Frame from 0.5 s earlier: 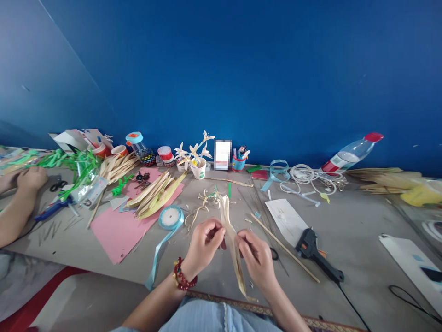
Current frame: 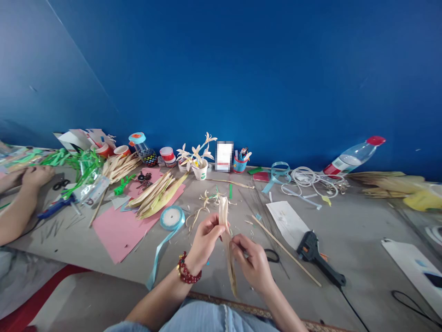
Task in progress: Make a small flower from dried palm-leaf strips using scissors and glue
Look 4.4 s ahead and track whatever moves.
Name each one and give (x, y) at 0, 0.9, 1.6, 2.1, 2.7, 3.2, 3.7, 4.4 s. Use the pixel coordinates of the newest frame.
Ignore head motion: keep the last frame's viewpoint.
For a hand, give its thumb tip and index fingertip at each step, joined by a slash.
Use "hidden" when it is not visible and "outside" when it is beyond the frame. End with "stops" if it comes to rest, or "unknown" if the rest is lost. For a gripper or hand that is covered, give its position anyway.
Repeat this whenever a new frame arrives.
wide dried palm leaf: (227, 242) (230, 251) (232, 252) (228, 229) (166, 185) hidden hidden hidden
thin palm-leaf strip: hidden hidden hidden hidden (256, 239) (246, 233) (240, 243) (250, 221)
left hand: (225, 225)/(227, 228) (233, 233)/(231, 237) (233, 236)/(233, 242) (208, 228)/(207, 232) (169, 194)/(168, 192) (238, 243)/(238, 251) (229, 239)/(234, 243) (246, 243)/(247, 249)
right hand: (234, 244)/(237, 256) (236, 235)/(238, 246) (240, 240)/(243, 249) (265, 229)/(266, 235) (260, 232)/(258, 241) (247, 232)/(246, 240) (248, 246)/(244, 250) (252, 233)/(252, 237)

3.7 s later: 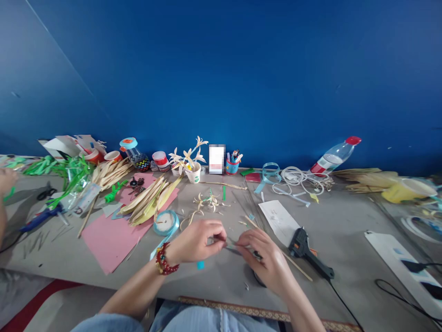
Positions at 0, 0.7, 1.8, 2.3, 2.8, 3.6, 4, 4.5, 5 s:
thin palm-leaf strip: (233, 243) (242, 220) (234, 212) (238, 214) (240, 212) (236, 209) (245, 208) (285, 204) (186, 153)
wooden stick: (283, 254) (283, 254) (286, 234) (285, 230) (277, 235) (370, 251) (352, 239) (259, 230) (226, 217)
left hand: (222, 239)/(227, 243) (238, 242)/(239, 248) (220, 232)/(221, 235) (223, 232)/(224, 234) (227, 229)/(227, 234) (226, 225)/(225, 232) (227, 231)/(224, 237) (245, 228)/(242, 231) (178, 207)/(179, 203)
right hand: (241, 245)/(237, 249) (244, 232)/(245, 236) (284, 237)/(284, 236) (275, 227)/(273, 227) (276, 231)/(271, 229) (359, 236)/(354, 239) (332, 233)/(320, 237) (254, 240)/(256, 258) unknown

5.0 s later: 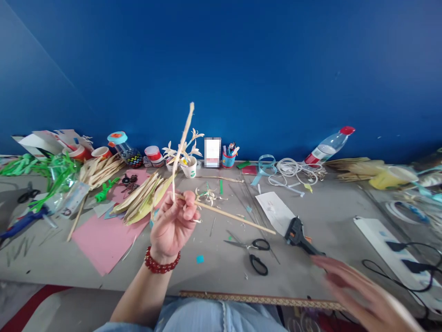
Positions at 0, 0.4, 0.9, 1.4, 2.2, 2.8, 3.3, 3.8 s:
thin palm-leaf strip: (181, 148) (200, 154) (30, 208) (178, 175) (243, 215) (237, 216) (239, 222) (230, 238)
wooden stick: (228, 215) (245, 227) (159, 222) (215, 236) (228, 236) (229, 234) (228, 238) (241, 253)
left hand: (174, 206)/(175, 201) (192, 213)/(189, 211) (89, 233)/(75, 233) (176, 228)/(175, 223) (223, 235)/(224, 241) (225, 237)/(227, 242) (224, 239)/(226, 247) (220, 243)/(217, 251)

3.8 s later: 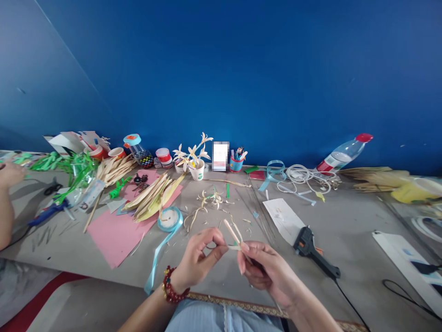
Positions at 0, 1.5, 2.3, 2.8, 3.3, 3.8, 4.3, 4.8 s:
thin palm-leaf strip: (237, 242) (240, 234) (236, 243) (239, 223) (233, 223) (237, 227) (238, 223) (234, 223)
wooden stick: (247, 257) (235, 246) (260, 256) (232, 236) (234, 233) (260, 244) (231, 235) (232, 236)
left hand: (226, 245)/(223, 254) (224, 246)/(224, 251) (214, 242)/(211, 251) (222, 233)/(222, 237) (225, 230)/(224, 234) (218, 228)/(216, 234) (225, 231)/(225, 236) (226, 233)/(226, 237)
right hand: (241, 241)/(243, 270) (234, 245)/(234, 268) (253, 237)/(261, 263) (231, 236)/(228, 250) (231, 226)/(237, 247) (255, 223)/(261, 243) (228, 233)/(227, 245) (227, 232)/(229, 251)

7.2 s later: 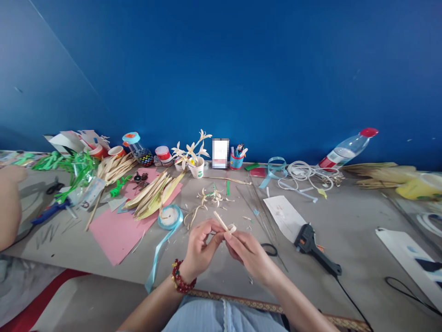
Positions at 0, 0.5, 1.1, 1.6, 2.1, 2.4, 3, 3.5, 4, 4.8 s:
thin palm-leaf strip: (233, 228) (233, 225) (228, 238) (232, 227) (235, 231) (234, 227) (233, 232) (234, 242) (238, 237) (242, 232)
wooden stick: (233, 239) (238, 247) (241, 254) (243, 246) (242, 246) (239, 242) (235, 242) (253, 252) (268, 260) (244, 246)
left hand: (224, 233)/(225, 239) (220, 232)/(221, 237) (223, 236)/(223, 241) (221, 234)/(223, 239) (222, 236)/(224, 241) (224, 237)/(227, 235) (223, 236)/(228, 242) (218, 237)/(219, 242) (215, 233)/(215, 239) (217, 238)/(217, 242)
right hand: (226, 232)/(237, 254) (225, 239)/(232, 251) (236, 232)/(244, 258) (233, 232)/(239, 251) (227, 239)/(239, 251) (234, 227)/(241, 251) (231, 237)/(242, 260) (246, 239)/(259, 261) (261, 236)/(271, 258) (234, 235)/(248, 259)

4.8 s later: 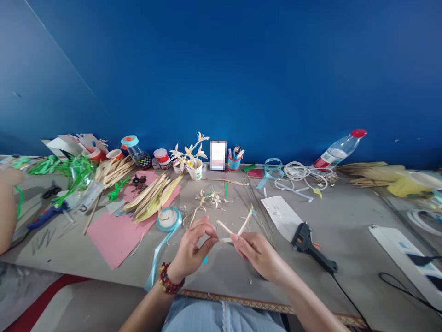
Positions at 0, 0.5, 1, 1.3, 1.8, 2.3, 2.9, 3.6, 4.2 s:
thin palm-leaf strip: (240, 231) (232, 239) (236, 234) (234, 221) (228, 227) (232, 238) (221, 223) (240, 217) (226, 231)
wooden stick: (242, 244) (257, 256) (266, 248) (236, 244) (237, 243) (257, 247) (280, 230) (279, 262) (279, 262)
left hand: (215, 237)/(216, 242) (213, 235)/(214, 240) (211, 231)/(212, 237) (216, 233)/(217, 237) (217, 237)/(218, 240) (212, 233)/(213, 239) (213, 227)/(212, 232) (228, 234)/(229, 240) (227, 228)/(224, 232)
right hand: (232, 234)/(246, 257) (247, 229)/(262, 258) (263, 222)/(263, 256) (234, 238)/(238, 256) (228, 236)/(240, 256) (244, 235)/(254, 255) (268, 217)/(263, 214) (237, 226)/(240, 233) (249, 248)/(252, 248)

